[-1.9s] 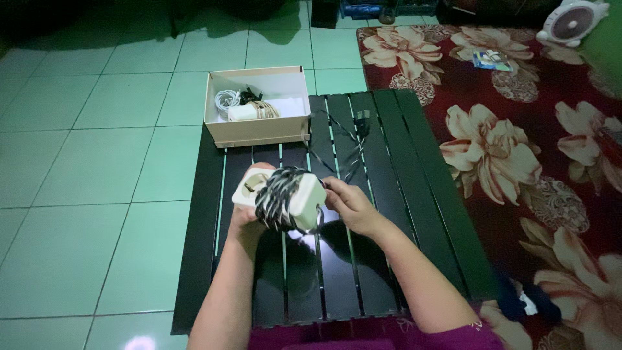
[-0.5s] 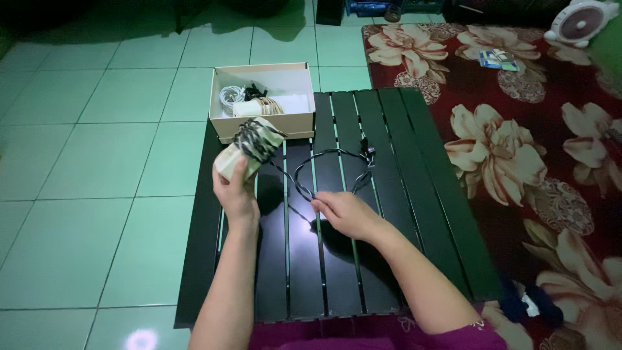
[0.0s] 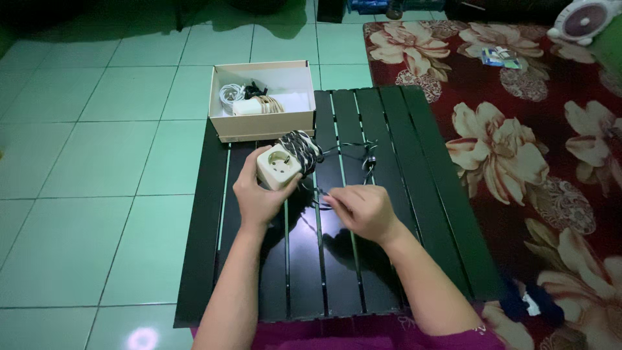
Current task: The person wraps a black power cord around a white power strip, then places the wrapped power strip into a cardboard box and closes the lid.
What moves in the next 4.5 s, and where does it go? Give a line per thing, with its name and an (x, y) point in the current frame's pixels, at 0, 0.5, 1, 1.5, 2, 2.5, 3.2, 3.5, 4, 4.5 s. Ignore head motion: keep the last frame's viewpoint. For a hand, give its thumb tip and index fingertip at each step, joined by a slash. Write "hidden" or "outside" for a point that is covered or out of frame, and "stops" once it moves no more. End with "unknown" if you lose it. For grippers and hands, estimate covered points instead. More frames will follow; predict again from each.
white two-socket power strip: (289, 160) (289, 160) (286, 160) (281, 158) (273, 156) (303, 181) (305, 183) (308, 190) (274, 159) (291, 176)
black twisted power cord: (335, 173) (331, 168) (329, 169) (327, 169) (321, 169) (332, 170) (339, 174) (340, 177) (353, 162) (372, 180)
left hand: (299, 174)/(270, 147) (299, 175)/(270, 147) (297, 176)/(266, 150) (288, 174)/(261, 151) (272, 169)/(254, 150) (296, 205)/(287, 162) (303, 209)/(288, 162) (296, 216)/(294, 168) (273, 181)/(253, 146) (292, 202)/(272, 161)
right hand: (326, 197)/(332, 196) (341, 174)/(336, 182) (345, 171)/(331, 177) (341, 182)/(332, 187) (334, 184)/(332, 188) (361, 174)/(354, 152) (320, 220)/(340, 143) (380, 190)/(328, 152) (351, 185)/(359, 191) (337, 168)/(332, 130)

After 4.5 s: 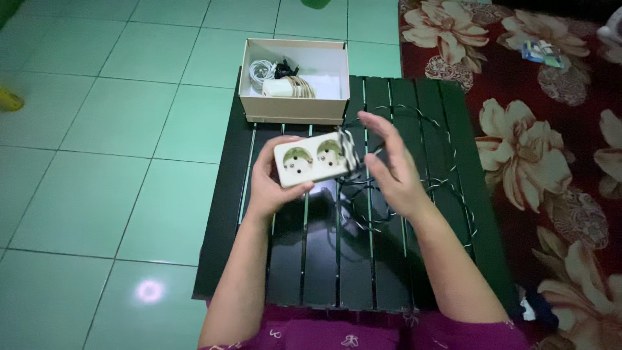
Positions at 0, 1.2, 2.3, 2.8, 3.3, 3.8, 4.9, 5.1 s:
white two-socket power strip: (315, 159) (321, 154) (319, 159) (314, 153) (326, 146) (325, 142) (302, 143) (282, 131)
black twisted power cord: (403, 175) (415, 161) (424, 165) (423, 164) (426, 160) (427, 169) (424, 175) (414, 178)
left hand: (313, 186)/(297, 141) (320, 182)/(301, 137) (323, 177)/(295, 143) (312, 173)/(290, 140) (322, 173)/(300, 142) (324, 161)/(296, 133) (298, 156)/(274, 137) (269, 145)/(258, 133)
right hand: (367, 158)/(367, 116) (372, 172)/(354, 153) (349, 172)/(344, 164) (349, 169)/(347, 164) (364, 153)/(360, 141) (354, 170)/(359, 152) (343, 187)/(343, 170) (343, 191)/(337, 169)

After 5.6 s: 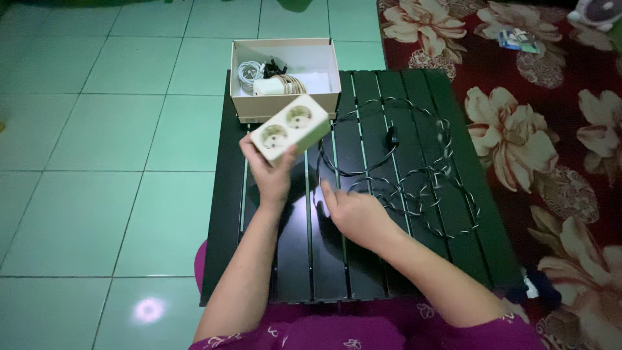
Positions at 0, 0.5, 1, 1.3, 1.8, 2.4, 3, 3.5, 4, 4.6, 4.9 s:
white two-socket power strip: (290, 128) (326, 151) (339, 175) (339, 178) (334, 163) (309, 168) (310, 180) (299, 173) (292, 167) (276, 164) (287, 166)
black twisted power cord: (408, 173) (412, 159) (418, 160) (422, 162) (421, 166) (411, 161) (411, 166) (410, 165) (386, 178) (379, 186) (376, 185)
left hand: (294, 147)/(262, 133) (331, 171)/(305, 134) (326, 199)/(327, 151) (321, 198)/(329, 152) (321, 180)/(319, 138) (312, 192)/(287, 158) (314, 198)/(284, 169) (308, 190)/(273, 164) (303, 183)/(266, 161) (291, 174)/(252, 160) (300, 179)/(262, 157)
right hand: (337, 206)/(326, 180) (360, 196)/(344, 180) (358, 162)/(354, 158) (363, 155)/(356, 159) (348, 170)/(347, 155) (340, 188)/(340, 184) (333, 207)/(336, 204) (330, 197)/(333, 195) (348, 206)/(351, 196) (356, 205)/(359, 199) (366, 202)/(374, 201)

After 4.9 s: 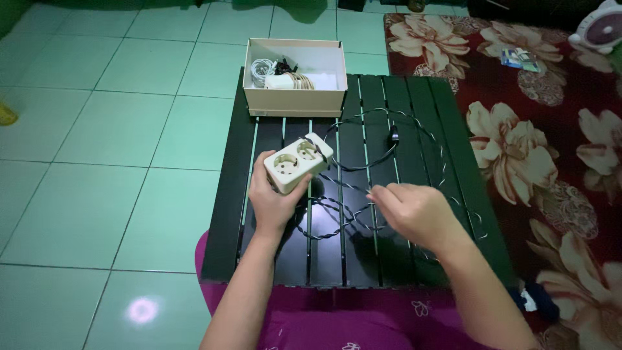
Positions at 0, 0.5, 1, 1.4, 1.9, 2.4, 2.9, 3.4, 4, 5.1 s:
white two-socket power strip: (297, 162) (322, 175) (327, 185) (318, 190) (289, 146) (306, 153) (318, 158) (333, 174) (334, 187) (318, 166)
black twisted power cord: (384, 183) (384, 189) (382, 185) (389, 181) (362, 185) (365, 194) (368, 193) (369, 194) (371, 195) (385, 199)
left hand: (309, 175)/(273, 152) (328, 191)/(299, 155) (330, 204)/(306, 168) (313, 210)/(298, 167) (291, 162)/(263, 138) (314, 170)/(283, 142) (324, 175)/(294, 144) (335, 191)/(315, 155) (327, 207)/(317, 163) (318, 182)/(296, 149)
right hand: (373, 199)/(381, 199) (366, 180)/(378, 171) (343, 158)/(355, 141) (338, 163)/(334, 162) (345, 185)/(339, 170) (366, 208)/(371, 200) (382, 197)/(384, 188) (369, 151)/(362, 143) (357, 144)/(358, 138) (336, 190)/(333, 180)

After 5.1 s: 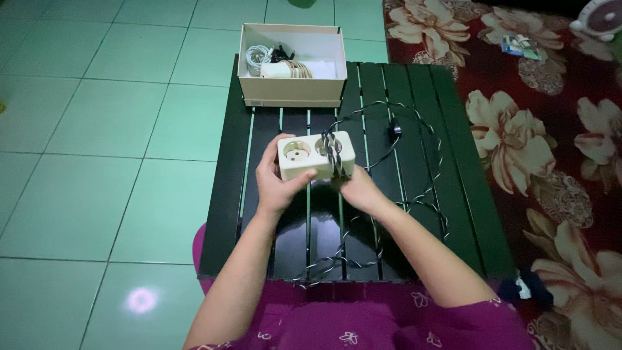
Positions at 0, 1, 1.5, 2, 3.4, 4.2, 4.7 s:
white two-socket power strip: (316, 157) (304, 140) (335, 170) (336, 189) (325, 199) (293, 140) (292, 138)
black twisted power cord: (384, 190) (378, 180) (387, 182) (393, 182) (400, 181) (394, 169) (395, 167)
left hand: (315, 172)/(293, 138) (314, 156)/(281, 128) (333, 190)/(320, 150) (327, 211)/(325, 163) (306, 217)/(317, 165) (295, 153)/(272, 131) (302, 149)/(268, 128)
right hand: (334, 181)/(330, 170) (358, 192)/(359, 186) (364, 176)/(355, 171) (354, 182)/(349, 176) (342, 175)/(338, 177) (341, 182)/(329, 178) (350, 201)/(348, 188)

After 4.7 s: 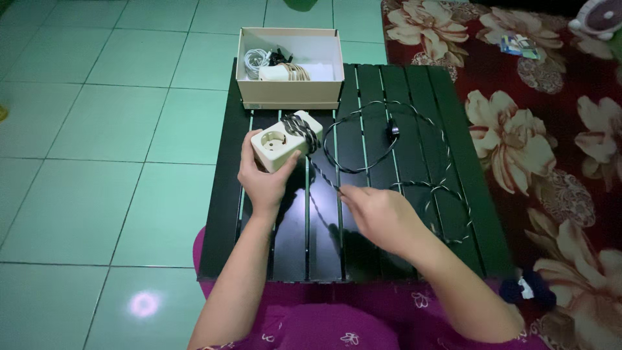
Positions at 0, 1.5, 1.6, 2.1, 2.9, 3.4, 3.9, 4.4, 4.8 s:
white two-socket power strip: (287, 141) (311, 174) (309, 170) (296, 148) (318, 160) (325, 169) (327, 175) (330, 181) (333, 187)
black twisted power cord: (389, 167) (389, 162) (390, 162) (384, 156) (374, 136) stops
left hand: (297, 152)/(263, 132) (299, 196)/(293, 148) (302, 192)/(291, 145) (304, 166)/(272, 134) (323, 178)/(297, 144) (327, 189)/(307, 150) (326, 194)/(311, 153) (329, 202)/(318, 160) (331, 210)/(324, 163)
right hand: (345, 202)/(343, 190) (338, 169)/(329, 159) (332, 183)/(325, 167) (324, 185)/(328, 195) (329, 194)/(330, 187) (330, 197)/(332, 191) (334, 196)/(339, 188) (344, 188)/(345, 177) (345, 188)/(343, 177)

